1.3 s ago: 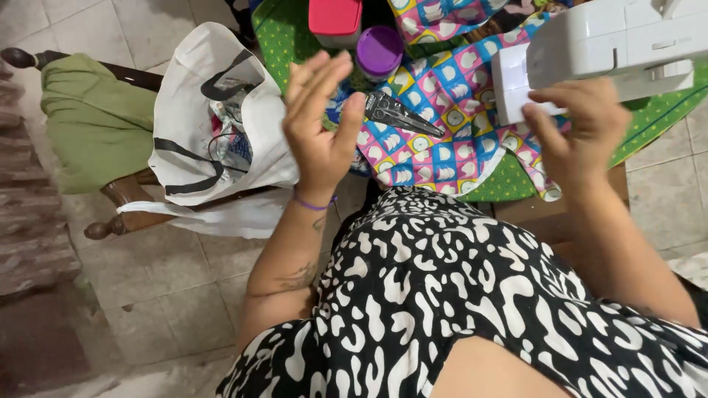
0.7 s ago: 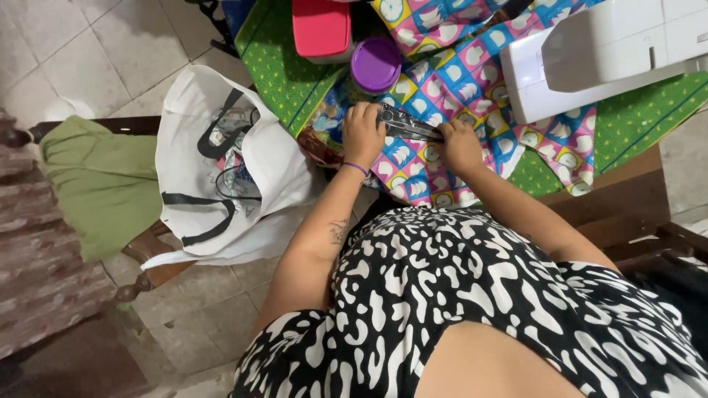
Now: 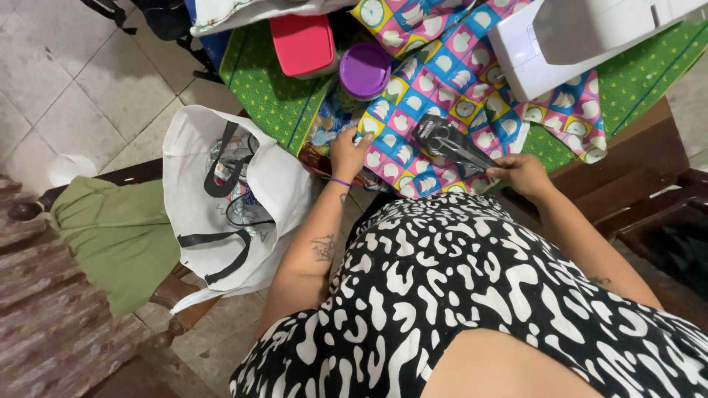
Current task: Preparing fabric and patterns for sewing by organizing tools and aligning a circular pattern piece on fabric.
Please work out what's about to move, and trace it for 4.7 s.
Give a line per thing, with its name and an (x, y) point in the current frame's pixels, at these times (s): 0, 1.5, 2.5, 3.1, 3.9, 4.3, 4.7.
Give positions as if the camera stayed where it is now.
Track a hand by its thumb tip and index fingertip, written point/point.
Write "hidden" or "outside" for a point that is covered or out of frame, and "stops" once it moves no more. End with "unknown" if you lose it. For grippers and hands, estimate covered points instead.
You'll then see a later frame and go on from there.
scissors in clear plastic sleeve: (451, 144) (654, 82) (606, 81) stops
long pink, blue and yellow checkered fabric: (442, 99) (440, 122) stops
jar with round purple lid: (364, 72) (364, 72) (366, 65) (364, 69) (342, 39) stops
square container with red lid: (303, 43) (303, 43) (303, 43) (303, 43) (280, 26) stops
folded colorful checkered fabric: (407, 21) (407, 21) outside outside hidden hidden hidden
folded white cloth: (260, 11) (260, 11) (260, 11) outside outside stops
coiled pale pink band: hidden hidden hidden (389, 27) (389, 27) (390, 29) (417, 1)
left hand: (371, 137)/(364, 135) (400, 174)/(376, 175) (385, 90)/(343, 58) (387, 89)/(345, 52) (360, 71)/(330, 30) (381, 83)/(387, 61) (376, 91)/(387, 66)
right hand: (486, 173)/(489, 165) (600, 126)/(618, 115) (400, 25)/outside outside (413, 15)/(409, 16) (406, 20)/(415, 25) outside/(450, 9)

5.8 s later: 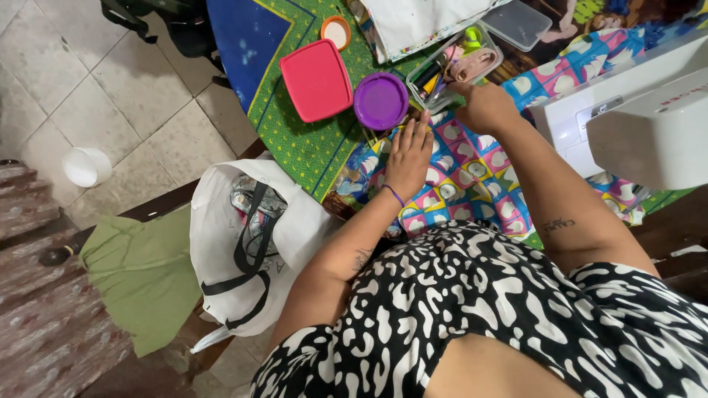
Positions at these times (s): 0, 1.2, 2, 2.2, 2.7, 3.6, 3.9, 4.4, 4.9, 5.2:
long pink, blue and yellow checkered fabric: (467, 171) (467, 171) (467, 171) (467, 171) (444, 170) (443, 163) (438, 164) (451, 236) (436, 235) (433, 237)
left hand: (422, 150)/(430, 134) (426, 147)/(430, 133) (426, 147)/(432, 131) (428, 144)/(437, 126) (392, 193)/(372, 171) (394, 199)/(384, 192) (370, 195)/(365, 192) (397, 262)/(395, 249) (376, 259)/(378, 249) (367, 257)/(368, 255)
right hand: (459, 112)/(448, 88) (429, 97)/(440, 104) (422, 87)/(431, 93) (429, 79)/(437, 87) (489, 136)/(492, 143) (524, 218)/(522, 210) (531, 224)/(525, 221) (530, 236)/(534, 253) (574, 190)/(561, 196) (568, 184)/(560, 191)

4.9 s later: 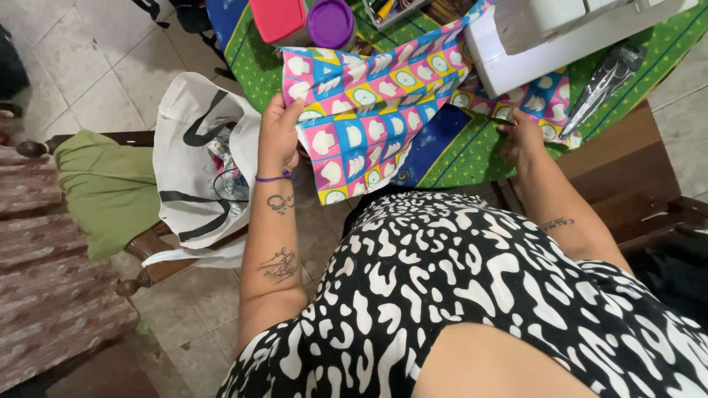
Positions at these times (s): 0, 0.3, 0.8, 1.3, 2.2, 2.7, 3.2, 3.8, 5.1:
long pink, blue and yellow checkered fabric: (371, 111) (368, 113) (365, 108) (358, 108) hidden hidden hidden (319, 155) (308, 136)
white sewing machine: (570, 31) (570, 31) (575, 27) (575, 27) (575, 14) outside stops
left hand: (304, 99)/(306, 92) (297, 100)/(298, 99) (292, 94)/(293, 92) (277, 97)/(278, 98) unknown
right hand: (513, 106)/(505, 119) (508, 103)/(504, 114) (513, 74)/(497, 104) (518, 71)/(504, 99) (519, 69)/(498, 96) (444, 116)/(443, 125) (383, 187)/(369, 170) (470, 141)/(479, 143) (483, 42)/(495, 35)

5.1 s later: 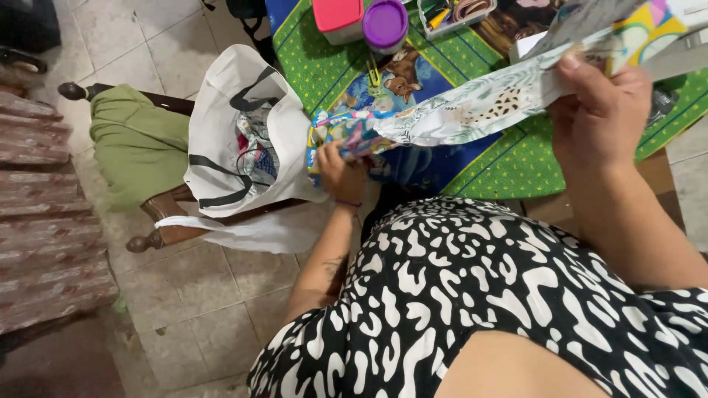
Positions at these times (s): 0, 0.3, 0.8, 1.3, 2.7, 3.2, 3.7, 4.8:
long pink, blue and yellow checkered fabric: (356, 130) (346, 107) (377, 44) (281, 1) (342, 82) (350, 93) (353, 123) (344, 123)
round white leaf-print pattern piece: (498, 97) (543, 82) (521, 19) (493, 47) (427, 131) (429, 130) (444, 139) (479, 129)
left hand: (348, 153)/(341, 145) (211, 109)/(207, 97) outside outside (351, 162)/(347, 167) (354, 167)/(352, 173) (365, 204)/(361, 206) (262, 113)/(268, 111)
right hand: (561, 61)/(572, 58) (682, 41)/(675, 40) (624, 16)/(639, 54) (561, 63)/(557, 74) (492, 131)/(508, 135) (490, 116)/(498, 118) (509, 138)/(513, 146) (556, 141)/(563, 143)

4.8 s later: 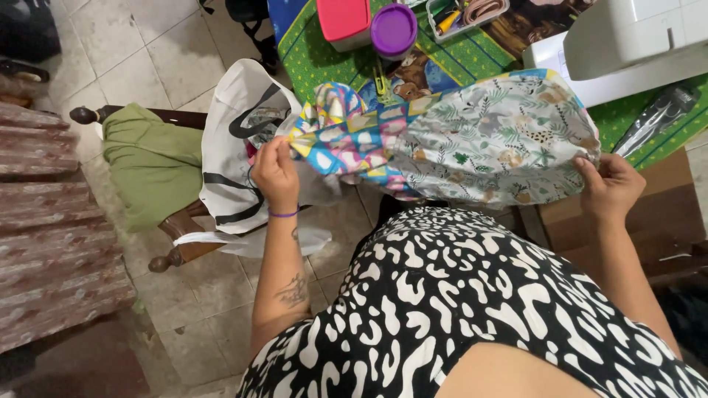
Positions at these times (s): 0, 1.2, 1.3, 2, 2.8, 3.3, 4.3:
long pink, blue and yellow checkered fabric: (360, 138) (329, 103) (327, 101) (323, 100) (324, 107) (329, 101) (301, 91)
round white leaf-print pattern piece: (498, 142) (454, 142) (454, 143) (438, 133) (425, 135) (405, 128) (414, 126)
left hand: (283, 144)/(288, 140) (401, 116)/(404, 95) (400, 122)/(394, 97) (374, 119)/(370, 117) (359, 126)/(356, 126) (340, 114)/(337, 111) (367, 42)/(341, 48)
right hand: (578, 154)/(586, 156) (515, 134)/(521, 140) (517, 137)/(529, 146) (510, 132)/(516, 135) (478, 167)/(478, 170) (519, 173)/(523, 180) (456, 52)/(460, 58)

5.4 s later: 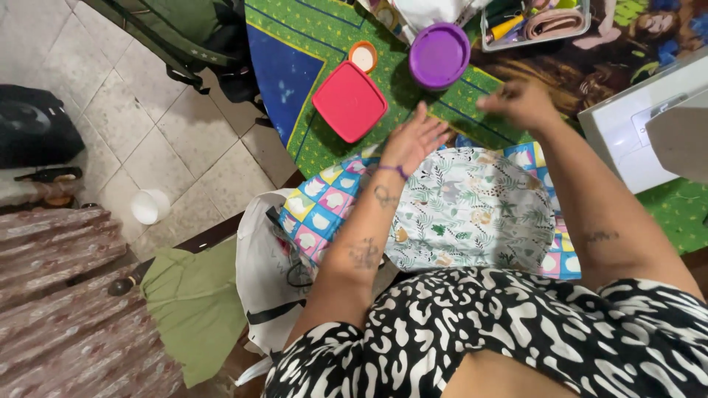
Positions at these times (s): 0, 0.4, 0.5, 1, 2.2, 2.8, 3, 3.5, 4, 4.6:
long pink, blue and yellow checkered fabric: (337, 199) (376, 185) (373, 186) (356, 200) (344, 195) (353, 196) (353, 199) (353, 192) stops
round white leaf-print pattern piece: (465, 210) (465, 213) (466, 209) (449, 202) (446, 181) (450, 181) (451, 183) (448, 185) stops
square container with red lid: (350, 101) (340, 82) (328, 62) (315, 58) stops
left hand: (421, 103)/(432, 110) (348, 105)/(359, 110) (345, 98)/(346, 98) (338, 145)/(330, 142) (386, 220)/(369, 208) (378, 244)/(378, 248) (376, 255)/(376, 263) (387, 266)/(381, 283) (468, 237)/(461, 196) (442, 223)/(413, 179)
right hand: (479, 99)/(494, 106) (489, 171)/(497, 156) (492, 161)/(501, 150) (550, 126)/(552, 127) (518, 216)/(526, 218) (543, 222)/(562, 228) (565, 228)/(598, 236) (583, 234)/(600, 242) (472, 200)/(474, 177) (502, 182)/(521, 155)

